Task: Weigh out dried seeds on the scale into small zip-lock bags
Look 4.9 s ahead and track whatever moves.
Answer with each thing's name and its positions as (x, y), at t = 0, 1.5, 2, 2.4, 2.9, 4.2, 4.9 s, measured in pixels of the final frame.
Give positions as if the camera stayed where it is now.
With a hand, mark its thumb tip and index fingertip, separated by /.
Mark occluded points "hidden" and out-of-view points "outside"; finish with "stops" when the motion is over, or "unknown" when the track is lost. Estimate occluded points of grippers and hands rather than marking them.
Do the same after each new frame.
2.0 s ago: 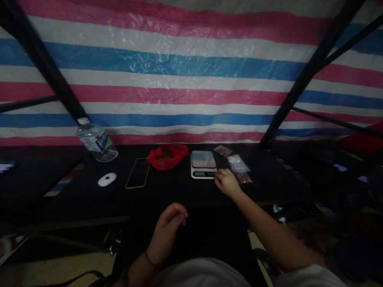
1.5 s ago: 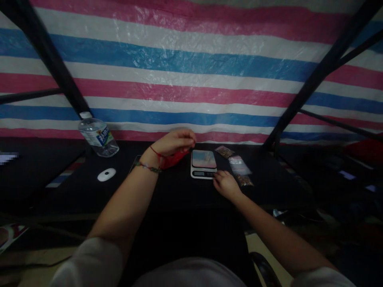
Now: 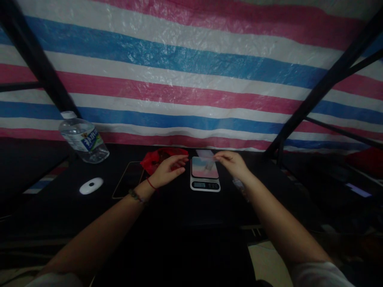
small clear zip-lock bag: (206, 155) (180, 177) (178, 168) (180, 172) (182, 179) (162, 166) (161, 168)
left hand: (185, 169)/(188, 158) (184, 185)/(185, 170) (180, 174)/(179, 161) (183, 178)/(183, 166) (186, 189)/(187, 172) (168, 168)/(162, 167) (168, 165)/(165, 166)
right hand: (217, 157)/(214, 157) (178, 171)/(182, 175) (182, 168)/(185, 167) (183, 174)/(179, 173) (181, 182)/(181, 181) (169, 153)/(168, 153) (162, 159)/(159, 158)

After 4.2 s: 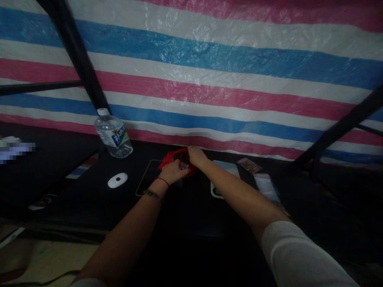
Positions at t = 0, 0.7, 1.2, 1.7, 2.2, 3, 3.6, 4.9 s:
small clear zip-lock bag: (184, 167) (183, 169) (181, 162) (170, 154) (174, 157) (170, 170) (171, 167) (174, 176)
red plastic bag of dried seeds: (178, 159) (177, 159) (177, 161) (182, 163) (188, 168) (191, 170) stops
handful of dried brown seeds: hidden hidden hidden hidden hidden (191, 162) (184, 167) (197, 161)
left hand: (189, 169)/(182, 167) (189, 167)/(186, 167) (186, 164)/(183, 165) (174, 145)/(174, 150) (177, 148)/(175, 151) (168, 161)/(168, 164) (168, 160)/(172, 161) (183, 173)/(175, 158)
right hand: (189, 154)/(188, 153) (182, 159)/(179, 158) (184, 159)/(185, 158) (180, 158)/(180, 157) (184, 163)/(183, 161) (191, 167)/(185, 161) (182, 171)/(181, 169) (193, 168)/(192, 159)

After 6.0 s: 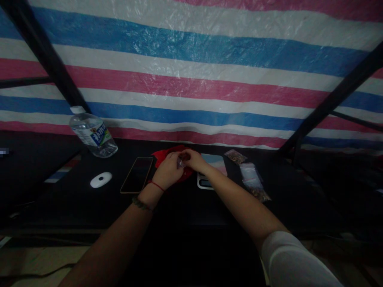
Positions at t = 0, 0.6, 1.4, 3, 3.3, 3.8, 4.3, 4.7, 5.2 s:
small clear zip-lock bag: (180, 163) (189, 176) hidden hidden hidden (196, 169) (197, 169) (198, 169) (197, 173)
red plastic bag of dried seeds: (171, 157) (171, 157) (178, 161) (168, 166) stops
handful of dried brown seeds: (185, 157) (197, 152) (214, 160) stops
left hand: (180, 166)/(185, 155) (197, 183)/(195, 172) (184, 176)/(183, 177) (164, 174)/(160, 175) (155, 174)/(158, 173) (201, 175)/(200, 150) (202, 172)/(214, 155) (201, 176)/(202, 157) (199, 180)/(201, 166)
right hand: (182, 163)/(180, 156) (194, 158)/(193, 147) (214, 164)/(217, 149) (180, 173)/(176, 171) (183, 172)/(178, 172) (214, 150)/(212, 150) (202, 169)/(199, 173) (198, 171)/(195, 167) (194, 179)/(195, 177)

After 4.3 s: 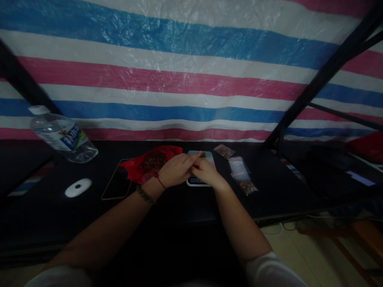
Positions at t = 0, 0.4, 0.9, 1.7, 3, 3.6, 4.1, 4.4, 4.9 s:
small clear zip-lock bag: (184, 168) (186, 167) (185, 172) (182, 165) hidden (175, 191) (175, 186) stops
left hand: (190, 170)/(201, 152) (189, 174)/(189, 155) (188, 179)/(189, 164) (180, 166)/(180, 156) unknown
right hand: (190, 168)/(186, 172) (186, 170)/(182, 166) (182, 178)/(183, 176) (189, 169)/(183, 161) (158, 166)/(154, 168) (183, 143)/(179, 141) (203, 150)/(204, 144) (204, 151)/(205, 147) (204, 151)/(203, 149)

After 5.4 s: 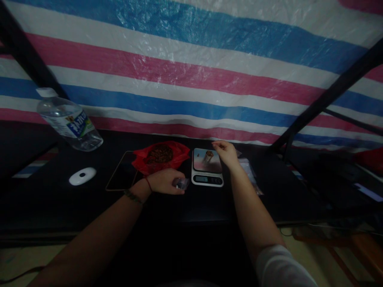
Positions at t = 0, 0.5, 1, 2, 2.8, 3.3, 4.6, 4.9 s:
right hand: (213, 145)/(211, 144) (201, 154)/(197, 154) (209, 146)/(205, 147) (165, 156)/(159, 159) (164, 158)/(159, 159) (180, 145)/(175, 144) (209, 151)/(206, 151) (211, 147)/(207, 148)

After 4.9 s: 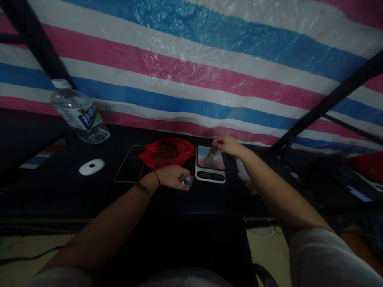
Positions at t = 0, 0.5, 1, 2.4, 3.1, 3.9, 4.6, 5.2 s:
left hand: (188, 190)/(186, 184) (188, 192)/(187, 183) (189, 189)/(188, 180) (189, 191)/(195, 175) stops
right hand: (215, 145)/(211, 146) (231, 133)/(227, 132) (240, 137)/(234, 134) (218, 151)/(217, 150) (220, 149)/(219, 152) (211, 129)/(208, 129) (222, 156)/(221, 159) (184, 135)/(183, 136)

